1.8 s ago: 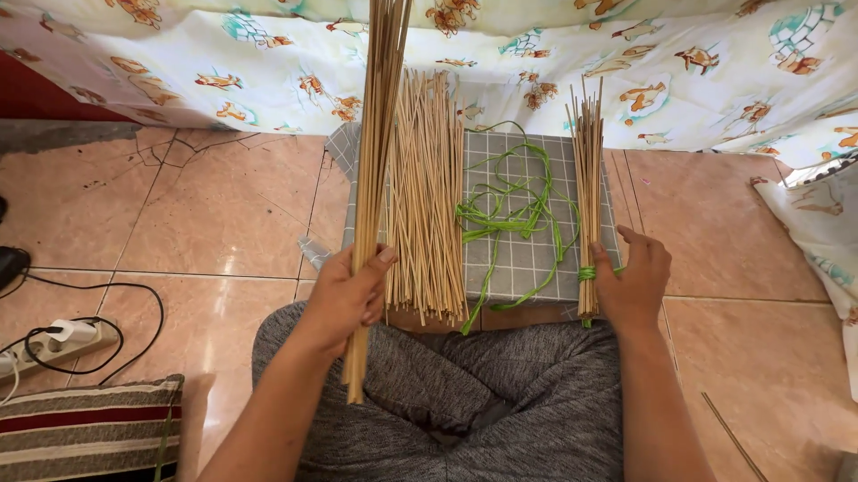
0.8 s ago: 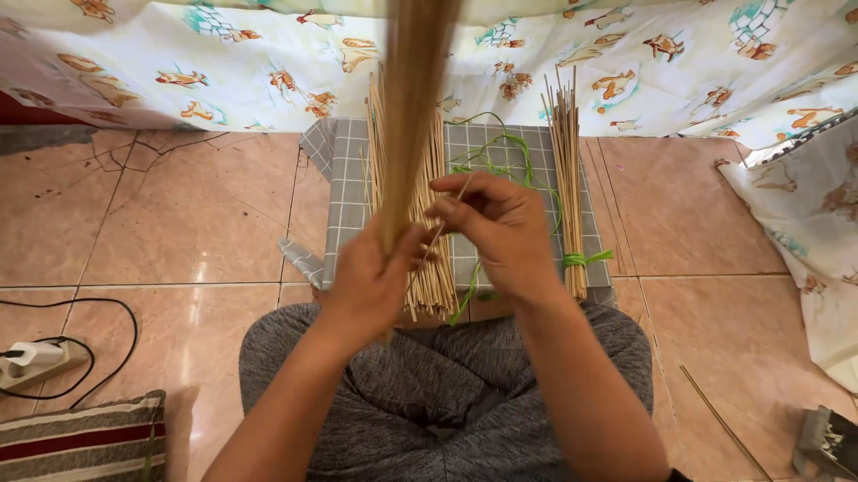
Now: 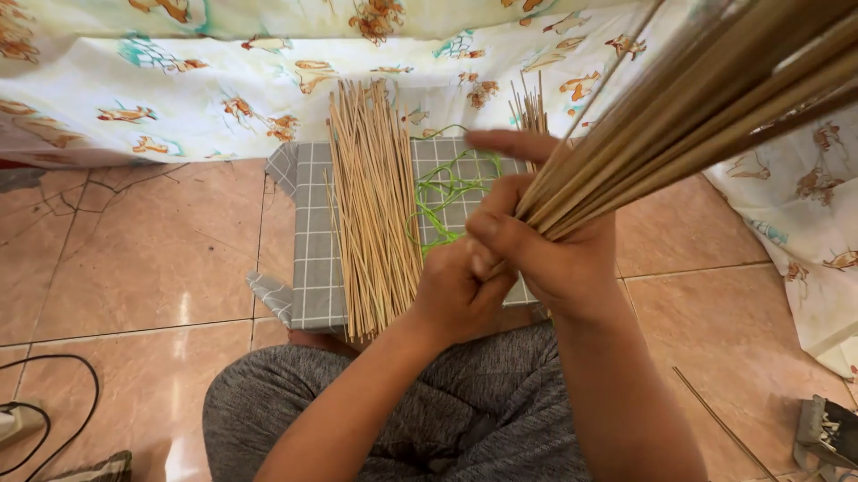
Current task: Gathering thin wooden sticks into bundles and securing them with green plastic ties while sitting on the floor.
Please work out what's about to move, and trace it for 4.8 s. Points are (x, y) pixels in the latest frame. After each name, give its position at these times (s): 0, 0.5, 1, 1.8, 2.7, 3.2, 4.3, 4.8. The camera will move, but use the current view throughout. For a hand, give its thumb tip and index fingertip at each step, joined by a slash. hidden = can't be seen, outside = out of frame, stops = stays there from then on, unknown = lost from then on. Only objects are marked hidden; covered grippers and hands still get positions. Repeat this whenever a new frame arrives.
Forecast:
bundle of thin wooden sticks: (630, 147) (554, 143) (545, 150) (548, 153) (559, 154) (558, 148) (570, 163) (558, 142)
small bunch of wooden sticks: hidden hidden (340, 219) (331, 222) (305, 245) (236, 213) (486, 150) (503, 142)
left hand: (507, 268)/(487, 281) (484, 248)/(473, 264) (352, 247)/(328, 240) (335, 242)/(323, 236) (316, 273)/(302, 257) (247, 241)/(242, 231) (456, 240)/(467, 247) (464, 238)/(477, 220)
right hand: (478, 227)/(479, 135) (443, 209)/(465, 175) (448, 200)/(447, 197) (452, 201)/(449, 201) (458, 200)/(451, 201) (459, 198)/(452, 200) (467, 194)/(454, 196) (463, 212)/(455, 186)

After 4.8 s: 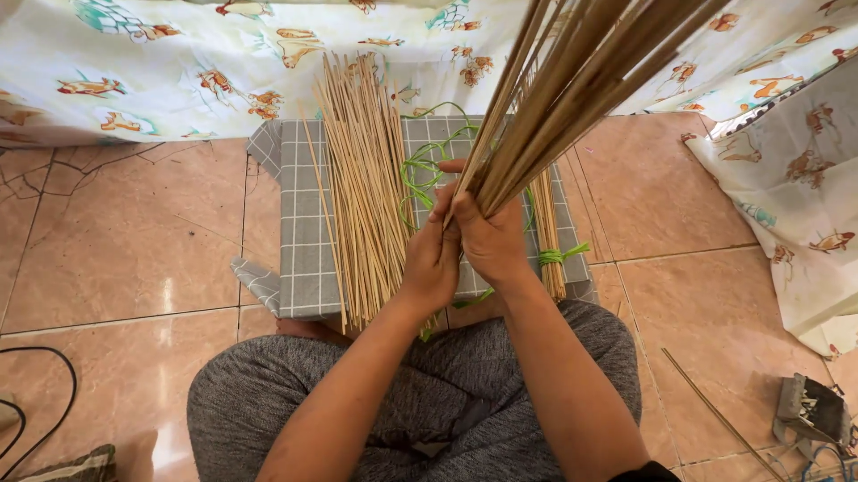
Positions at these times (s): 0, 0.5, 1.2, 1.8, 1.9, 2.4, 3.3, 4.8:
bundle of thin wooden sticks: (550, 120) (580, 132) (575, 143) (559, 136) (561, 135) (552, 147) (557, 146) (365, 154)
left hand: (454, 220)/(467, 202) (485, 259)/(462, 226) (481, 245)/(465, 256) (482, 249)/(465, 265) (482, 255)/(465, 271) (482, 251)/(461, 271) (475, 248)/(457, 274) (419, 198)/(432, 225)
right hand: (454, 193)/(445, 167) (460, 179)/(453, 175) (445, 198)/(456, 185) (440, 200)/(450, 195) (439, 197)/(450, 192) (436, 205)/(444, 202) (443, 196)/(453, 188) (492, 273)/(487, 253)

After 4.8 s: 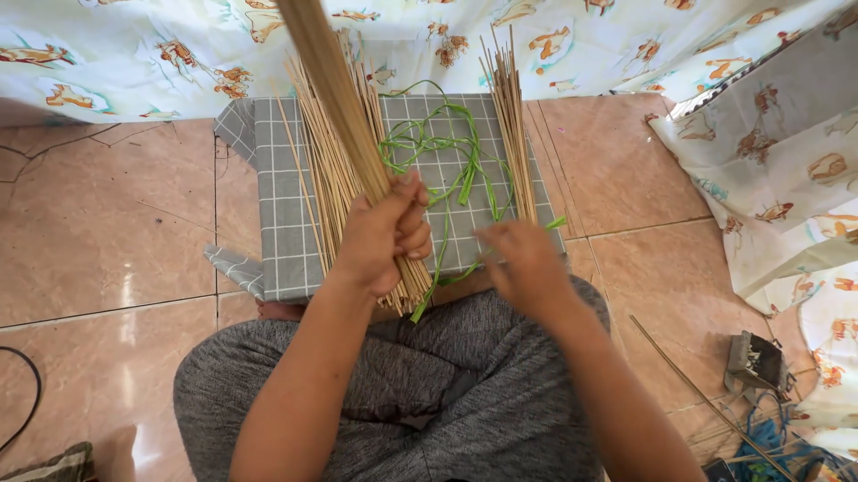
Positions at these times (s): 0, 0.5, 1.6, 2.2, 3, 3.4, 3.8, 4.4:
bundle of thin wooden sticks: (351, 127) (320, 118) (284, 114) (193, 254) (98, 307) (305, 266) (315, 269) (315, 274)
green plastic tie: (463, 274) (478, 281) (512, 245) (524, 235) (528, 228) (570, 192) (507, 179) (484, 192)
left hand: (408, 173)/(421, 202) (381, 168)/(392, 220) (451, 210)/(472, 210) (445, 291)/(388, 271) (446, 288)/(389, 286) (464, 230)/(409, 256) (472, 236)/(421, 262) (484, 233)/(446, 209)
right hand: (480, 252)/(474, 231) (503, 259)/(496, 253) (433, 276)/(443, 283) (419, 283)/(427, 271) (426, 270)/(425, 238) (519, 194)/(549, 133) (477, 216)/(471, 184) (469, 219)/(468, 173)

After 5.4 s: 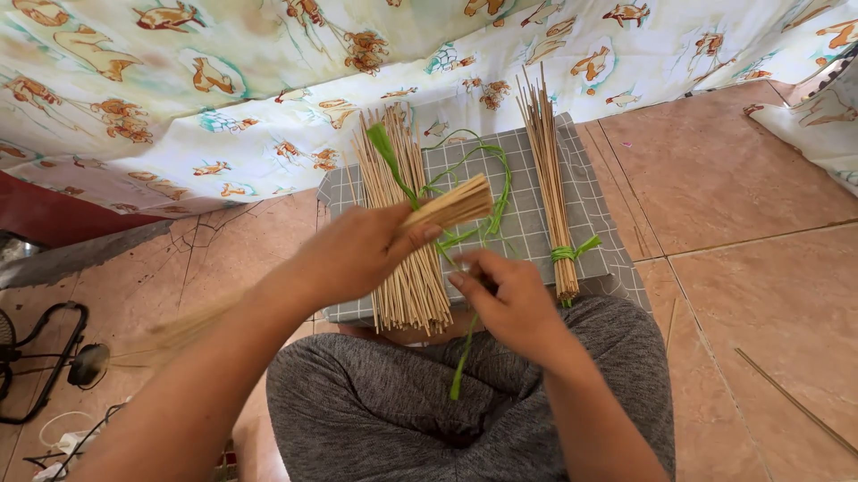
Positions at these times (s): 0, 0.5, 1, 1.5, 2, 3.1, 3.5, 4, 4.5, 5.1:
bundle of thin wooden sticks: (308, 274) (237, 355) (237, 343) (222, 329) (232, 307) (249, 358) (230, 332) (250, 374) (257, 384) (350, 396)
green plastic tie: (418, 208) (437, 286) (446, 345) (416, 312) (412, 286) (468, 399) (432, 324) (438, 365) (430, 312) (410, 297)
left hand: (428, 225)/(421, 203) (430, 316)/(425, 279) (419, 345)/(396, 333) (395, 305)/(369, 303) (409, 302)/(367, 279) (434, 398)/(421, 390) (389, 325)/(382, 316) (416, 357)/(405, 355) (403, 324)/(395, 321) (405, 301)/(420, 294)
right hand: (456, 277)/(450, 264) (432, 299)/(413, 284) (449, 304)/(435, 300) (474, 384)/(457, 359) (497, 393)/(501, 381) (514, 326)/(515, 315) (501, 388)/(495, 371) (499, 389)/(475, 373) (494, 382)/(479, 362) (450, 341)/(446, 346)

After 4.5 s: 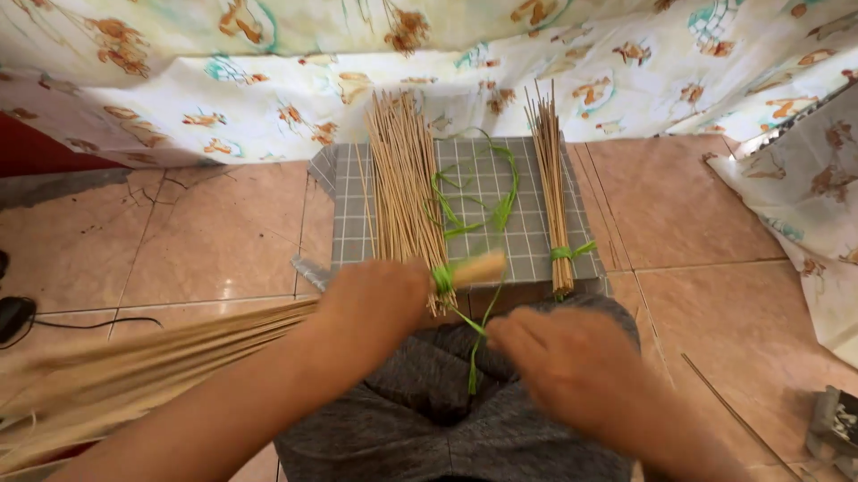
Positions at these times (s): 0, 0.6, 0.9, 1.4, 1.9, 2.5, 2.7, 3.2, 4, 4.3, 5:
bundle of thin wooden sticks: (248, 341) (359, 357) (400, 386) (410, 394) (414, 386) (414, 384) (413, 388) (423, 388) (416, 376) (411, 366) (640, 148)
green plastic tie: (442, 281) (429, 263) (446, 268) (438, 264) (451, 263) (460, 276) (460, 281) (460, 290) (450, 299) (445, 282) (603, 312)
left hand: (406, 292)/(398, 289) (432, 265)/(428, 264) (443, 279)/(454, 265) (427, 273)/(434, 259) (437, 271)/(450, 265) (465, 283)/(466, 265) (461, 282)/(461, 266) (460, 289)/(458, 310) (434, 262)/(440, 270) (424, 256)/(426, 257) (282, 260)/(276, 243)
right hand: (509, 348)/(497, 329) (469, 308)/(462, 313) (441, 305)/(441, 316) (457, 271)/(450, 264) (459, 262)/(455, 253) (463, 278)/(453, 276) (465, 274)/(458, 280) (478, 267)/(485, 217) (487, 337)/(484, 339) (496, 314)/(500, 263) (588, 273)/(624, 291)

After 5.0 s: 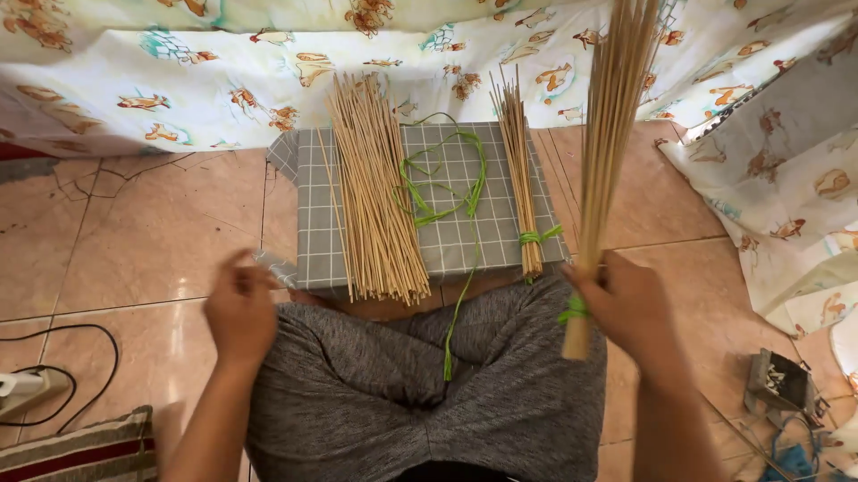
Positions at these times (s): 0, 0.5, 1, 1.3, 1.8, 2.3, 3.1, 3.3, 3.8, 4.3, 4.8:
bundle of thin wooden sticks: (603, 154) (505, 178) stops
green plastic tie: (575, 309) (535, 265) (504, 231) (504, 226) (506, 233) stops
left hand: (258, 268)/(251, 252) (269, 280)/(267, 273) (269, 277)/(267, 274) (269, 278)/(268, 276) (335, 245)/(316, 241) (384, 227)/(353, 236) (377, 225)/(351, 228) (375, 228)/(350, 225) (361, 232)/(337, 220) (359, 230)/(339, 219) (353, 216)/(346, 215)
right hand: (561, 272)/(594, 289) (495, 231)/(521, 203) (504, 241)/(526, 221) (511, 242)/(513, 220) (499, 242)/(505, 230) (496, 248)/(501, 236) (489, 256)/(496, 241) stops

